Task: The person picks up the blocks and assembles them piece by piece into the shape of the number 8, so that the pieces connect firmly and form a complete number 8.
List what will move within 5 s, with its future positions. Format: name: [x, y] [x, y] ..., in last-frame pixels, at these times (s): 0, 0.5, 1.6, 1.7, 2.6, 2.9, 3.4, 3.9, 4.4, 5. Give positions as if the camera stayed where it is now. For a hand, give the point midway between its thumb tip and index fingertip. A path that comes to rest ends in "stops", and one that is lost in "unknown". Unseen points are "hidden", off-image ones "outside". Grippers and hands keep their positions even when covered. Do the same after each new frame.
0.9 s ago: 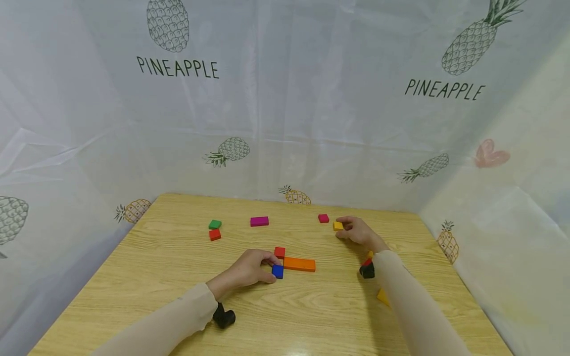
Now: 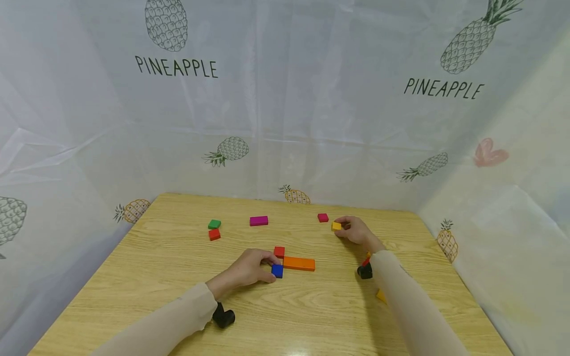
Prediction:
small yellow square block: [337, 226] [335, 228] [321, 245] [320, 247] [319, 254] stops
right hand: [338, 230] [337, 232] [321, 249] [321, 251] [320, 259] stops

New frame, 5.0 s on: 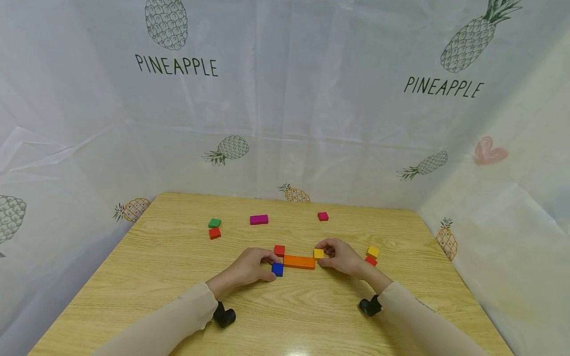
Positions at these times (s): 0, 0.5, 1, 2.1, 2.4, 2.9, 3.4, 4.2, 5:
right hand: [319, 259] [319, 259] [319, 260] [336, 252] [350, 250] [371, 247] [378, 253] stops

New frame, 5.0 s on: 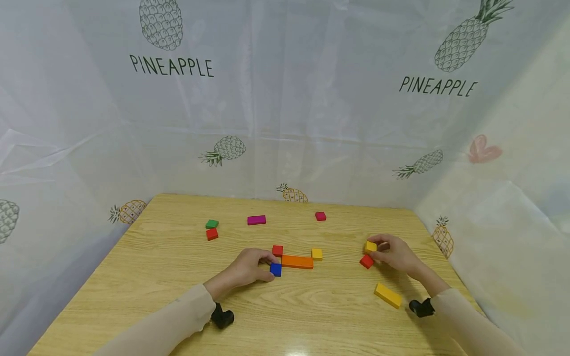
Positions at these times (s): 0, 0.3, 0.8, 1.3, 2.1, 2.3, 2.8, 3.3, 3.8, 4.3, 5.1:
small yellow square block: [371, 247] [363, 247] [342, 263] [330, 271] [323, 274] [322, 275] stops
right hand: [372, 251] [364, 252] [343, 269] [331, 276] [324, 279] [323, 280] stops

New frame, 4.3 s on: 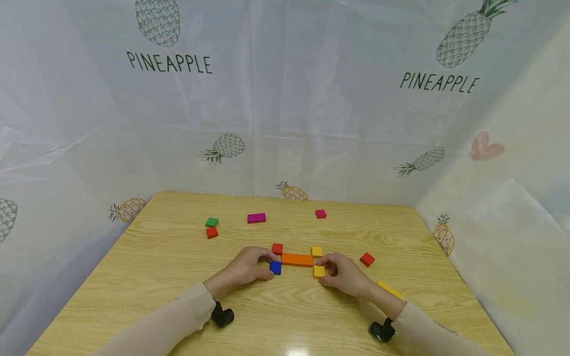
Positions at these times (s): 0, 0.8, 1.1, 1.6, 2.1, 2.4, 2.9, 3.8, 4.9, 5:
right hand: [320, 277] [319, 278] [319, 277] [319, 278] [319, 277] [319, 278] [319, 277] [327, 272] [388, 284] [390, 286]

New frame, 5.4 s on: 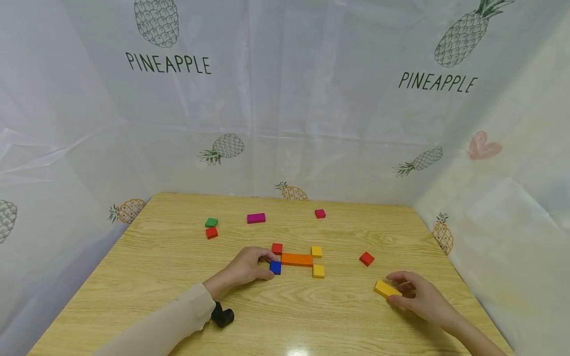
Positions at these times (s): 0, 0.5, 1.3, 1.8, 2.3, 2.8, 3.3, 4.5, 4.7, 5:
small red square block: [367, 258] [367, 258] [367, 258] [367, 258] [366, 258] [362, 259] [352, 267] [321, 287] stops
right hand: [393, 293] [389, 283] [372, 266] [370, 264] [369, 265] [365, 267] [355, 274] [324, 295] stops

